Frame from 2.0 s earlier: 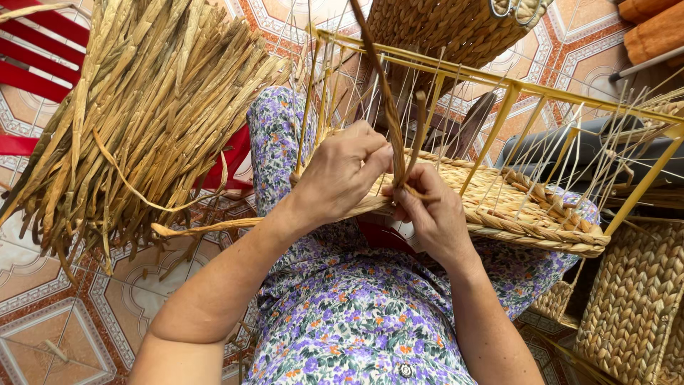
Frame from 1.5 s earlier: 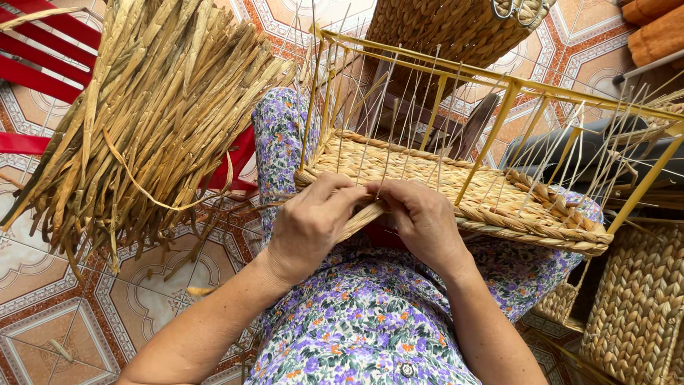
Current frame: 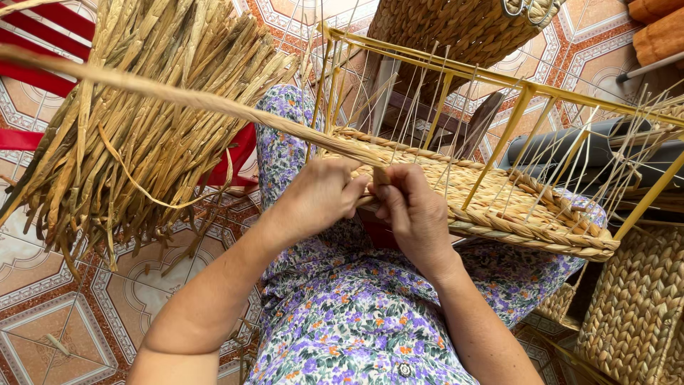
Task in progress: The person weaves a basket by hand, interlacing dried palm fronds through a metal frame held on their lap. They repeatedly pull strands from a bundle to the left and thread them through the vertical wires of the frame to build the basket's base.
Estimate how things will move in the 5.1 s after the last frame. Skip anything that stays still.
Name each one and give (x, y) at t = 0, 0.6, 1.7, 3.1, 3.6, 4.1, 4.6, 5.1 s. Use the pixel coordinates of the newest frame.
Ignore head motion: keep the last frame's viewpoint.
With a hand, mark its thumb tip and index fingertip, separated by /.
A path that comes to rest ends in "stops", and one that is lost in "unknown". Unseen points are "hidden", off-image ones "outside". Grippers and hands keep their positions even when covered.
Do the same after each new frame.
woven basket with yellow metal frame: (470, 171) (469, 172) (471, 174) (452, 169) (454, 170) (454, 170) (466, 174) (467, 170)
long dried weaving strand: (203, 102) (184, 146) (194, 141) (256, 216) (244, 213) (244, 213) (244, 213) (208, 226)
pale dried weaving strand: hidden hidden hidden (174, 81) (227, 100) (250, 216) (263, 193) (237, 201)
left hand: (368, 174)/(359, 188) (334, 186)/(329, 177) (352, 171)/(344, 165) (201, 80)/(185, 80) (189, 104)/(209, 108) (336, 322)/(357, 261) (269, 195)/(282, 185) (341, 192)/(345, 172)
right hand: (384, 186)/(384, 178) (370, 189)/(374, 179) (367, 181)/(365, 170) (391, 200)/(384, 188) (414, 220)/(418, 175) (370, 295)/(369, 284) (361, 212)/(364, 179) (375, 195)/(375, 190)

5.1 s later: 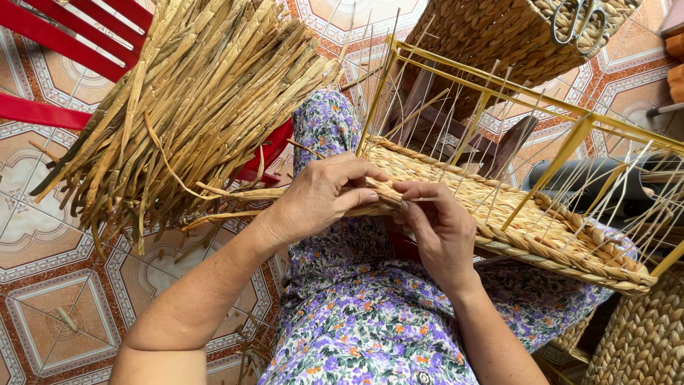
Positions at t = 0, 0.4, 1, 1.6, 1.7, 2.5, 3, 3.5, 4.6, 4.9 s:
long dried weaving strand: (240, 215) (242, 223) (227, 233) (297, 87) (329, 89) (221, 204) (286, 151) (351, 99) (340, 127) (299, 157)
pale dried weaving strand: (273, 194) (274, 179) (265, 197) (231, 199) (239, 200) (317, 223) (218, 163) (249, 179) (321, 232) (323, 215)
left hand: (375, 195)/(381, 177) (380, 198)/(374, 186) (360, 221)/(383, 188) (363, 181)/(347, 169) (364, 178)/(351, 177) (343, 182)/(331, 174) (331, 198)/(326, 177) (354, 168)/(354, 152) (312, 163)/(326, 165) (295, 137)/(304, 136)
right hand: (407, 202)/(407, 197) (397, 231)/(401, 225) (403, 178)/(405, 181) (376, 184)/(381, 175) (381, 182)/(386, 175) (379, 179)/(383, 176) (355, 194)/(360, 164) (370, 172)/(384, 157) (358, 180)/(360, 158) (361, 183)/(363, 146)

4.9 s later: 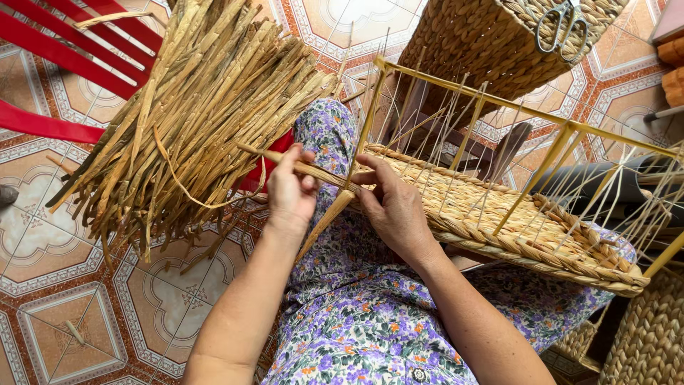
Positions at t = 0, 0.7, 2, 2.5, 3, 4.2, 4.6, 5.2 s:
woven basket with yellow metal frame: (502, 195) (500, 195) (496, 183) (500, 191) (486, 189) (497, 186) (482, 181) (505, 189)
long dried weaving strand: (301, 167) (331, 172) (530, 216) (517, 281) (597, 269) hidden hidden hidden
pale dried weaving strand: (324, 222) hidden (512, 334) (514, 354) outside (524, 240) (604, 283) (421, 263)
left hand: (297, 147)/(305, 147) (342, 186)/(336, 181) (386, 198)/(380, 148) (502, 298)/(504, 287) (630, 346)/(647, 336) (571, 228)/(582, 246) (598, 321)/(607, 321) (554, 296)/(540, 277)
right hand: (360, 191)/(362, 156) (362, 184)/(359, 156) (603, 276)/(614, 245) (594, 300)/(621, 289) (604, 297)/(604, 283) (586, 286)/(587, 273) (583, 280)/(581, 268) (567, 284)/(576, 279)

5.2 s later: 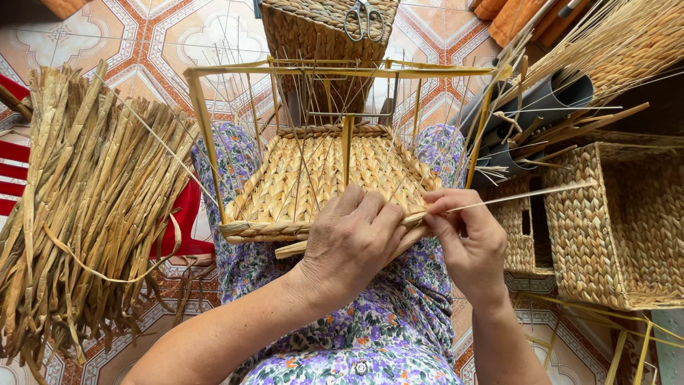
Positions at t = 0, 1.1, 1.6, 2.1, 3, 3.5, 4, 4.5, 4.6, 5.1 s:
pale dried weaving strand: (294, 249) (377, 180) (431, 203) (371, 279) (390, 227) (388, 213) (397, 194) (366, 216) (368, 247) (370, 237)
left hand: (410, 228)/(393, 218) (416, 255)/(394, 242) (429, 217)/(422, 209) (369, 223)/(364, 218) (363, 237)/(372, 226) (368, 201)/(367, 193) (401, 206)/(404, 204) (357, 230)/(360, 196) (357, 230)/(352, 204) (358, 253)/(368, 222)
right hand: (426, 215)/(428, 207) (424, 212)/(423, 202) (432, 221)/(426, 214) (423, 220)/(419, 211) (408, 235)/(405, 210) (402, 228)/(399, 214) (417, 219)/(408, 212) (402, 224)/(395, 211) (401, 225)/(397, 214) (424, 212)/(427, 207)

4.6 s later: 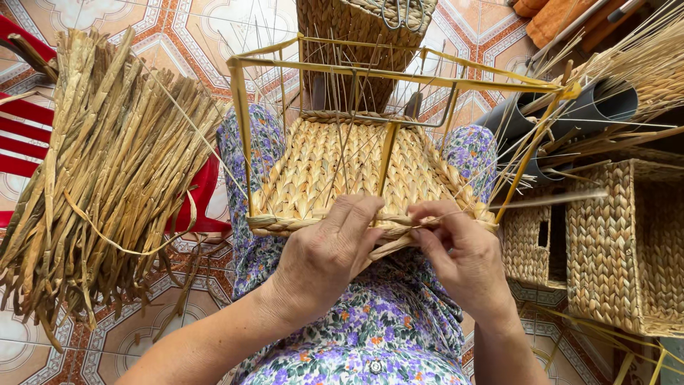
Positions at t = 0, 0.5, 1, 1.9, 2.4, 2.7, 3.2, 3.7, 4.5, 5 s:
woven basket with yellow metal frame: (372, 155) (368, 154) (372, 155) (373, 154) (376, 156) (375, 159) (379, 157) (354, 164) (361, 157) (375, 166)
pale dried weaving strand: (390, 247) (392, 236) (393, 227) (380, 271) (379, 272) (376, 272) (385, 273) (399, 274) (403, 275) (387, 269)
dried strand with bent tip: hidden hidden hidden hidden hidden hidden hidden (67, 137) (37, 159) (263, 232)
left hand: (379, 228)/(377, 201) (377, 250)/(390, 220) (385, 240)/(398, 209) (370, 228)/(363, 209) (351, 229)/(351, 216) (335, 215)/(337, 206) (280, 170)/(281, 164) (74, 132)/(78, 125) outside (157, 245)/(158, 228)
right hand: (422, 225)/(419, 214) (450, 214)/(453, 209) (416, 225)/(413, 212) (406, 229)/(401, 211) (403, 217)/(407, 215) (404, 216)/(408, 212) (409, 218)/(413, 216) (435, 219)/(441, 197) (452, 222)/(453, 215) (478, 307)/(485, 249)

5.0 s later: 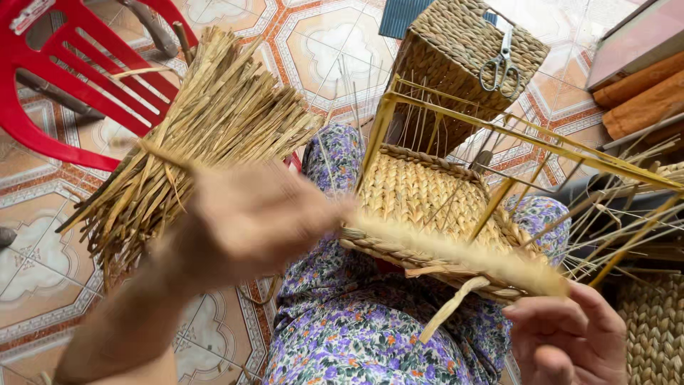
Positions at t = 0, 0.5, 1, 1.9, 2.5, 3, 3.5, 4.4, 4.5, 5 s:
dried strand with bent tip: (374, 227) (357, 270) (342, 268) (341, 253) (306, 272) (308, 268) (366, 279) (366, 295) (366, 292) (364, 288)
dried palm strand: hidden hidden hidden hidden hidden hidden hidden (194, 129) (194, 122) (137, 58)
left hand: (310, 209)/(318, 196) (468, 319)/(484, 288) (461, 272)/(463, 258) (458, 298)/(478, 263) (431, 228)/(439, 231) (453, 235)/(465, 194) (284, 155)/(290, 150) (206, 131)/(203, 129) (208, 119)/(207, 116) (141, 51)/(154, 54)
right hand: (554, 348)/(565, 298) (523, 327)/(520, 303) (492, 285)/(499, 279) (489, 258)/(492, 256) (474, 255)/(477, 248) (461, 252)/(457, 245) (507, 266)/(510, 240) (518, 282)/(511, 273) (514, 281)/(507, 274) (515, 278)/(506, 269)

